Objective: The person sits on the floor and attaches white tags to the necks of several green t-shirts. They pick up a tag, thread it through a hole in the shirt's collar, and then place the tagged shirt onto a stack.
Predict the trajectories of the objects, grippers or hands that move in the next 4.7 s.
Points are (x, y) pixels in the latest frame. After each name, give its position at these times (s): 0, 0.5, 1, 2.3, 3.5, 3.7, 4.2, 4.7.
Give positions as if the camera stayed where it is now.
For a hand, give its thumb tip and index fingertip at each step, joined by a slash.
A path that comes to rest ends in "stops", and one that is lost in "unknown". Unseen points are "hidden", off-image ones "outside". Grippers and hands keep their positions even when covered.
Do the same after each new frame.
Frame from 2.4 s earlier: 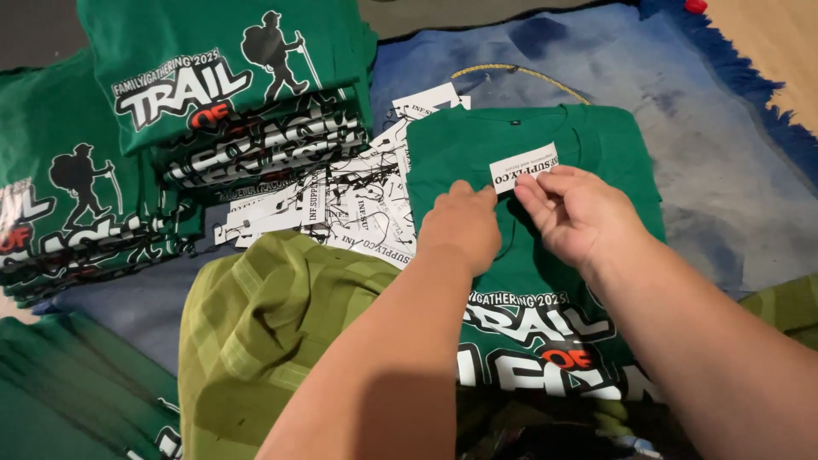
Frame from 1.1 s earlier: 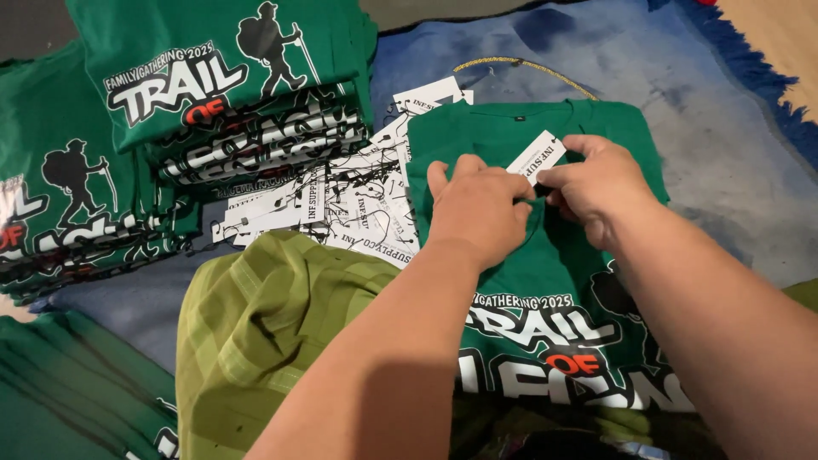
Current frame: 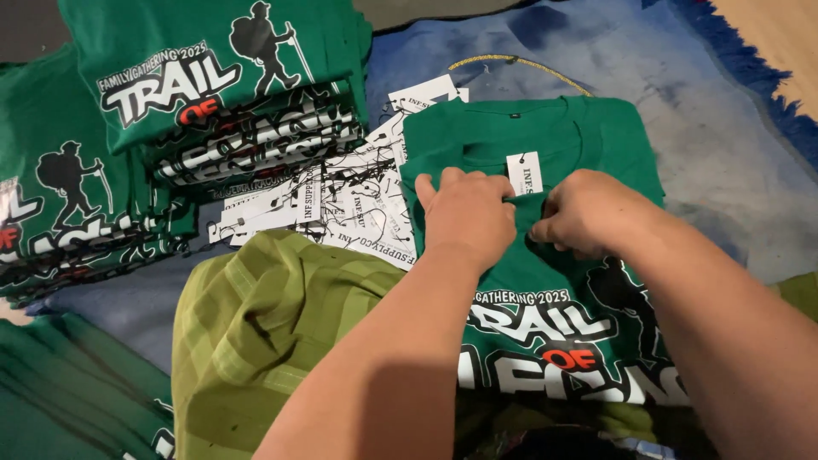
left hand: (498, 207)/(506, 199) (498, 207)/(506, 200) (491, 209)/(501, 204) (515, 202)/(515, 206) (501, 204)/(497, 167) (480, 190)/(474, 172) (442, 163)/(449, 140) (420, 184)/(412, 161)
right hand: (541, 240)/(555, 243) (531, 227)/(548, 235) (558, 195)/(551, 180) (575, 179)/(554, 160) (551, 183)/(544, 157) (547, 174)/(540, 154) (575, 172)/(571, 109) (622, 170)/(619, 144)

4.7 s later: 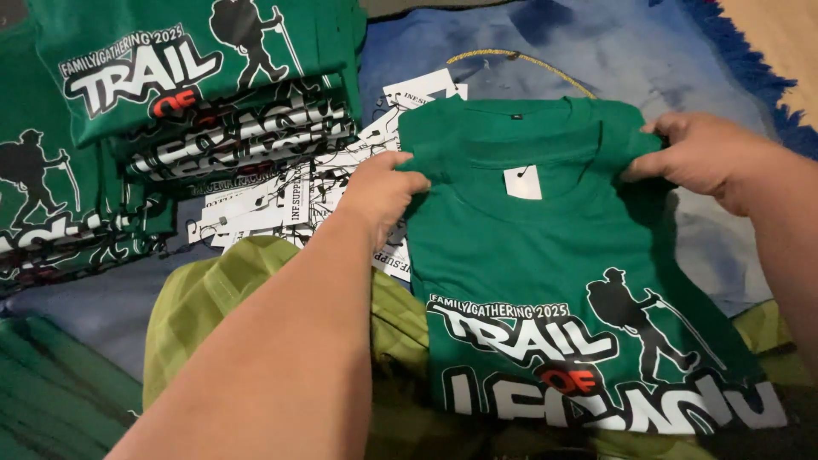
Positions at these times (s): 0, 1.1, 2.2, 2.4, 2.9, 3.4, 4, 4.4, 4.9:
green printed t-shirt: (543, 279) (493, 263) outside outside outside (66, 432) stops
white hang tag: (521, 183) (419, 164) outside outside outside outside hidden hidden hidden
left hand: (421, 186)/(413, 159) (358, 193)/(368, 172) outside outside outside outside (225, 257)/(194, 214) (512, 323)/(498, 254) (533, 389)/(524, 275)
right hand: (632, 176)/(629, 147) (558, 164)/(531, 142) outside outside/(34, 404) outside/(72, 446) outside (250, 256)/(224, 192) (512, 270)/(495, 205) (525, 273)/(518, 216)

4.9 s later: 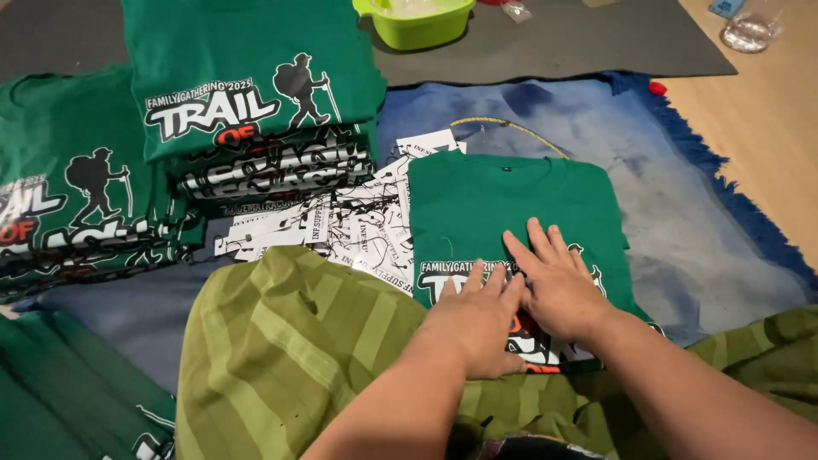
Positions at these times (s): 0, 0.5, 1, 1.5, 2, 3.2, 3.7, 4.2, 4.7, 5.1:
green printed t-shirt: (521, 256) (526, 259) (530, 267) (529, 295) (513, 274) (522, 285) (522, 285) (522, 285) (528, 290) (529, 286)
white hang tag: hidden hidden hidden hidden hidden (408, 254) (455, 257) (503, 259) (508, 274) (513, 270)
left hand: (523, 367)/(516, 277) (489, 291)/(495, 280) (490, 308)/(493, 321) (521, 290)/(489, 305) (375, 226)/(351, 217) (493, 238)/(488, 243) (484, 247)/(471, 250) (493, 202)/(487, 201) (506, 222)/(513, 226) (501, 210)/(501, 216)
right hand: (515, 281)/(509, 236) (518, 304)/(509, 277) (549, 322)/(550, 321) (522, 276)/(521, 286) (483, 288)/(486, 233) (505, 250)/(489, 230) (595, 203)/(575, 204) (580, 201)/(561, 193) (521, 232)/(502, 218) (531, 219)/(528, 214)

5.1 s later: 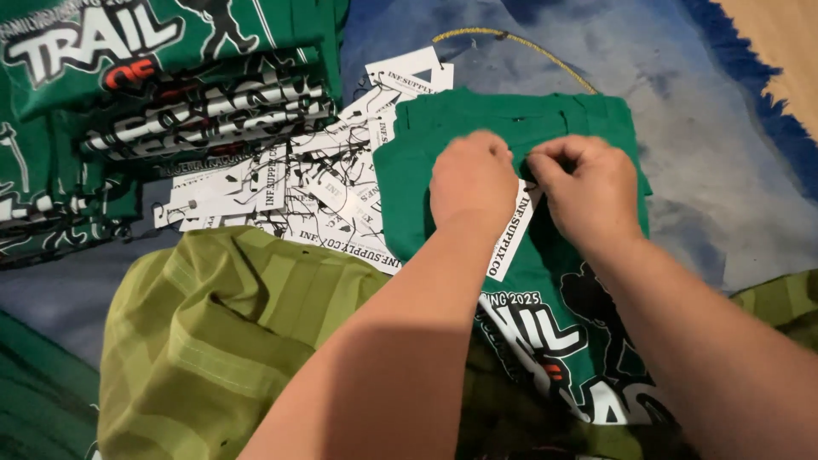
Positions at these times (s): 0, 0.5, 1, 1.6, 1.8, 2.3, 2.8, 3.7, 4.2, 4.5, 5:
white hang tag: (514, 233) (509, 228) (509, 226) (507, 227) (505, 229) (501, 228) (501, 229) (498, 232) stops
left hand: (501, 158)/(500, 165) (491, 149)/(494, 150) (491, 139)/(491, 150) (487, 141)/(494, 149) (470, 148)/(489, 143) (470, 154)/(486, 141) (472, 151)/(486, 140) (482, 142)/(486, 154) (483, 140)/(486, 153) (488, 150)/(487, 143) (483, 143)/(486, 154)
right hand: (538, 167)/(534, 161) (526, 154)/(522, 150) (525, 151)/(521, 148) (514, 149)/(510, 142) (520, 155)/(519, 133) (516, 150)/(516, 153) (521, 152)/(520, 151) (524, 148)/(518, 134) (514, 149)/(514, 151) stops

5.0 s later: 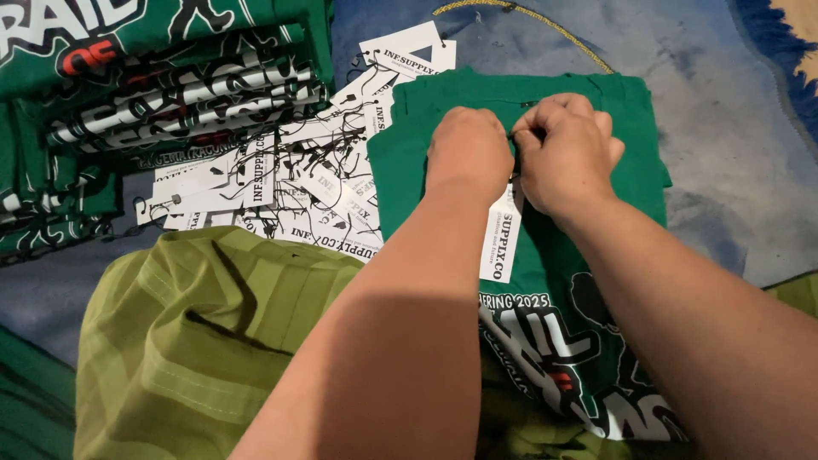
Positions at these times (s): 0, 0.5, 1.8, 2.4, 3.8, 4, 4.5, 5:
green printed t-shirt: (542, 262) (545, 257) (541, 257) (541, 259) (543, 280) (543, 280) (543, 280) (538, 272)
white hang tag: (501, 234) (504, 234) (500, 228) (502, 227) (520, 209) (522, 207) (514, 232) (532, 198)
left hand: (490, 133)/(492, 144) (488, 132)/(495, 150) (484, 133)/(497, 146) (487, 128)/(487, 144) (497, 212)/(496, 228) (503, 217)/(503, 230) (526, 160)/(521, 165) (499, 181)/(506, 199)
right hand: (520, 137)/(519, 141) (517, 138)/(513, 139) (511, 140)/(512, 138) (530, 138)/(523, 136) (524, 195)/(541, 209) (525, 193)/(539, 211) (529, 167)/(516, 160) (540, 162)/(531, 154)

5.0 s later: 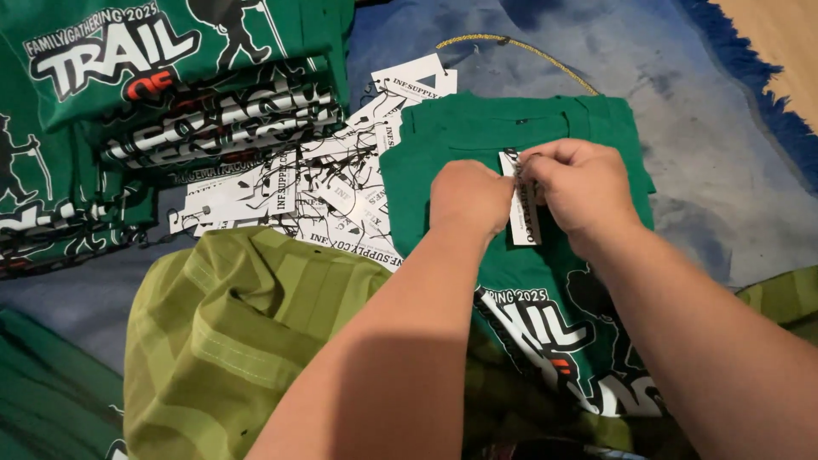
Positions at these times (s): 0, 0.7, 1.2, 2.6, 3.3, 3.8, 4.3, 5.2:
white hang tag: (521, 199) (518, 195) (522, 197) (520, 171) (533, 161) (521, 189) (511, 195) (528, 189)
left hand: (491, 185)/(498, 201) (502, 171)/(486, 188) (506, 170)/(484, 173) (503, 156)/(504, 172) (496, 176)/(499, 182) (486, 173)/(493, 191) (476, 170)/(486, 185) (471, 171)/(480, 181)
right hand: (527, 167)/(519, 160) (524, 188)/(516, 203) (556, 172)/(558, 172) (515, 196)/(524, 186) (521, 180)/(509, 164) (544, 137)/(541, 165) (508, 185)/(523, 173) (532, 172)/(535, 171)

